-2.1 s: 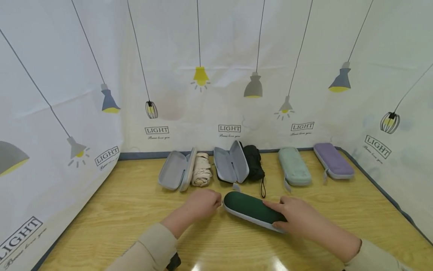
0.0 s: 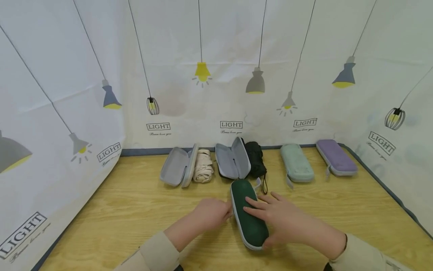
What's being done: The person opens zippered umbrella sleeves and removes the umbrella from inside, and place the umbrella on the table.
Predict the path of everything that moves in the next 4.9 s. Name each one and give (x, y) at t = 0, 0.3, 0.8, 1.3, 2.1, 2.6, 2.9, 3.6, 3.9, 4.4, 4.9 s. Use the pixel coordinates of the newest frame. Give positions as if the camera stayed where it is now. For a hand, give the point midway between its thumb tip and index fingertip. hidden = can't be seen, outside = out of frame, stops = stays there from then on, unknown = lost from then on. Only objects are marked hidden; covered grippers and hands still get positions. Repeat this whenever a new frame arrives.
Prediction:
left hand: (228, 212) (227, 221) (227, 233) (234, 244) (237, 248) (233, 217) (236, 192) (248, 180) (246, 181) (238, 181) (238, 181)
right hand: (252, 223) (248, 221) (243, 220) (240, 219) (238, 228) (245, 237) (249, 240) (247, 246) (254, 247) (264, 247) (264, 245)

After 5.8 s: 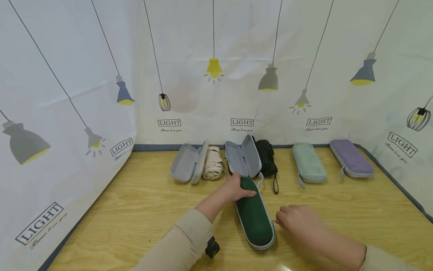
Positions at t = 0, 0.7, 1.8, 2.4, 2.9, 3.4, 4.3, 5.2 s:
dark green zippered case: (254, 213) (255, 213) (253, 213) (245, 212) (249, 211) (250, 211) (253, 210) (258, 211)
left hand: (246, 180) (247, 181) (249, 182) (239, 180) (234, 188) (236, 194) (236, 196) (237, 203)
right hand: (278, 217) (270, 198) (252, 200) (237, 223) (238, 228) (244, 222) (251, 216) (241, 207)

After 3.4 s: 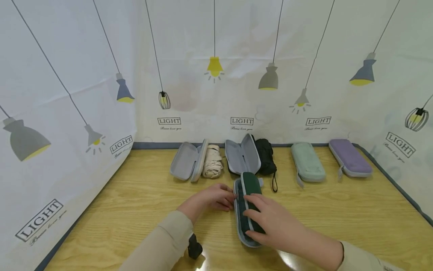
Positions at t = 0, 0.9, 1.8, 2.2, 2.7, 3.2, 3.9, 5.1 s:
dark green zippered case: (249, 209) (252, 208) (257, 209) (259, 210) (258, 214) (246, 214) (239, 214) (220, 209)
dark teal folded umbrella: (240, 207) (240, 207) (249, 210) (251, 211) (248, 214) (247, 216) (247, 222) (259, 205)
left hand: (236, 192) (236, 194) (236, 201) (238, 209) (235, 211) (226, 206) (221, 206) (204, 201)
right hand: (243, 220) (250, 214) (240, 206) (241, 208) (239, 212) (238, 212) (237, 219) (249, 201)

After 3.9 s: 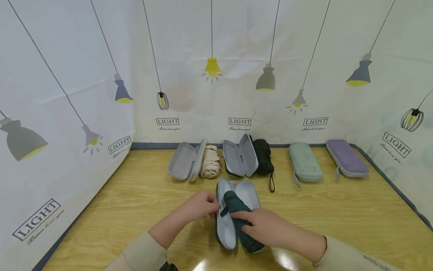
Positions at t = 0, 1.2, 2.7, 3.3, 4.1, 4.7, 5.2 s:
dark green zippered case: (236, 214) (217, 209) (212, 209) (202, 210) hidden hidden hidden
dark teal folded umbrella: (243, 221) (255, 204) (239, 208) (225, 214) (200, 216) (180, 212) (165, 206)
left hand: (218, 206) (201, 201) (211, 226) (207, 230) unknown
right hand: (234, 218) (246, 201) (236, 213) (219, 220) (195, 224) (176, 219) (162, 212)

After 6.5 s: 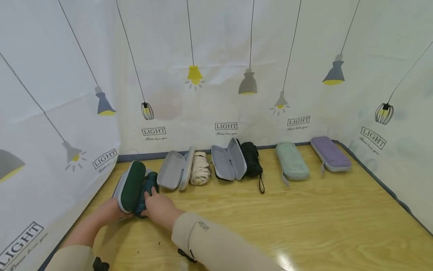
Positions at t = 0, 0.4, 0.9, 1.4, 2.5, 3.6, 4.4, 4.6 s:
mint green zippered case: (292, 160) (292, 160) (292, 160) (292, 160) (292, 160) (290, 161) (291, 166) (292, 171)
left hand: (138, 204) (139, 198) (139, 200) (129, 194) (163, 171) (235, 180) (253, 191) (254, 192)
right hand: (148, 200) (148, 194) (153, 195) (163, 192) (221, 178) (283, 163) (284, 173) (283, 178)

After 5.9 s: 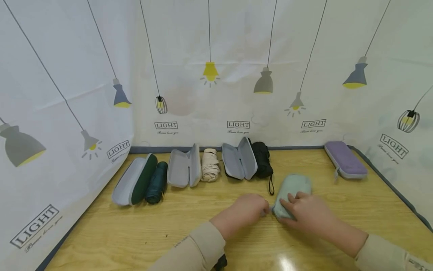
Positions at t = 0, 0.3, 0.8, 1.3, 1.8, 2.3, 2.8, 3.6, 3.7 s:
mint green zippered case: (293, 197) (283, 205) (263, 209) (249, 207) stops
left hand: (262, 210) (248, 210) (229, 205) (216, 196) (218, 191) stops
right hand: (277, 207) (270, 216) (261, 208) (245, 202) stops

